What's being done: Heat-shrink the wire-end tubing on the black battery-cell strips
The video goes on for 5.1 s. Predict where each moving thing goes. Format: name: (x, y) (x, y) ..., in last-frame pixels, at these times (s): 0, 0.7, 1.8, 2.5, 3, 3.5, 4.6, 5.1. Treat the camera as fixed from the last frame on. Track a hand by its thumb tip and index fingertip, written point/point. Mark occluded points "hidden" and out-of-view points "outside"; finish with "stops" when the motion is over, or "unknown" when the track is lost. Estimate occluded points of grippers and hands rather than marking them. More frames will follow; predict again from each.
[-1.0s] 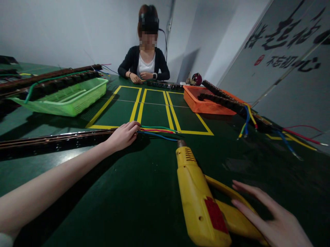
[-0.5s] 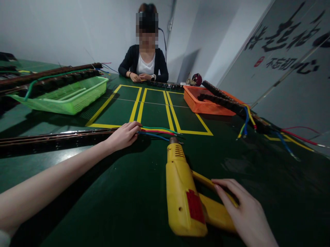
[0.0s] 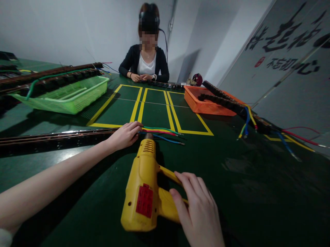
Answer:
yellow heat gun: (146, 188) (154, 196) (194, 197) (136, 185) (139, 186) (193, 194) (149, 184) (134, 185)
right hand: (172, 188)/(173, 174) (177, 232)/(172, 190) (218, 225)/(210, 199) (161, 217)/(157, 186) (165, 215)/(162, 181) (217, 219)/(209, 184) (175, 214)/(167, 186) (160, 216)/(156, 186)

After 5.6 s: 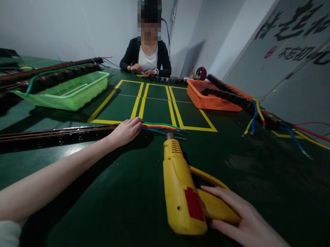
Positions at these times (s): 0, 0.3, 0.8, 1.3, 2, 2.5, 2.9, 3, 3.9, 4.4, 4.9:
yellow heat gun: (185, 190) (202, 192) (171, 178) (131, 181) (176, 193) (201, 195) (180, 186) (170, 182) (140, 185) (188, 192) (194, 190)
right hand: (210, 216)/(202, 189) (227, 218)/(217, 192) (193, 205)/(186, 183) (157, 211)/(151, 182) (202, 220)/(195, 189) (225, 218)/(214, 192) (205, 211)/(197, 189) (194, 207)/(186, 185) (170, 212)/(165, 193) (215, 217)/(216, 202) (220, 214)/(220, 201)

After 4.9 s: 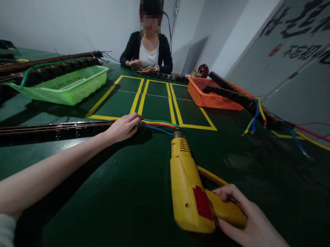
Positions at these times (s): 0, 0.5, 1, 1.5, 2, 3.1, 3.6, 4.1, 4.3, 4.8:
yellow heat gun: (191, 188) (154, 178) (135, 178) (175, 188) (185, 192) (134, 178) (163, 183) (179, 191) (173, 187) (145, 179)
right hand: (217, 212)/(217, 199) (184, 208)/(178, 187) (169, 211)/(160, 188) (205, 216)/(198, 197) (214, 220)/(206, 200) (162, 209)/(150, 184) (190, 214)/(181, 193) (210, 222)/(201, 200) (203, 218)/(194, 196) (172, 211)/(184, 216)

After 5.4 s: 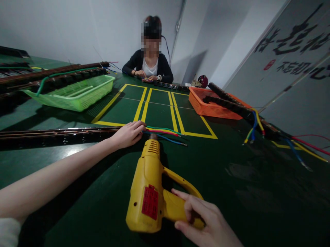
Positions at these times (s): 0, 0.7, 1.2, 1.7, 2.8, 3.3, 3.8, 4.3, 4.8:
yellow heat gun: (150, 187) (165, 191) (175, 193) (145, 182) (182, 196) (188, 197) (176, 190) (146, 183) (134, 182)

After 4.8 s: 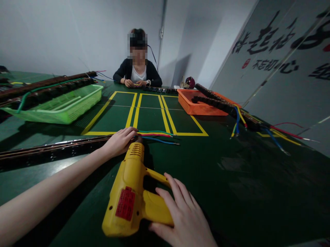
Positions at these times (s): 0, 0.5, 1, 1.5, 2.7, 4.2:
yellow heat gun: (129, 190) (162, 191) (185, 190) (167, 185) (156, 194) (136, 189)
right hand: (149, 225)/(155, 191) (185, 222)/(181, 192) (210, 218)/(201, 193) (192, 213)/(182, 189) (182, 223)/(174, 195) (163, 217)/(156, 191)

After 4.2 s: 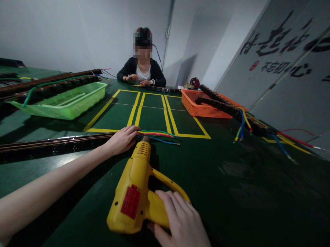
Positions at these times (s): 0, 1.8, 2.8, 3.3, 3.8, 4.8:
yellow heat gun: (134, 189) hidden (136, 191) (181, 198) (173, 195) (156, 189)

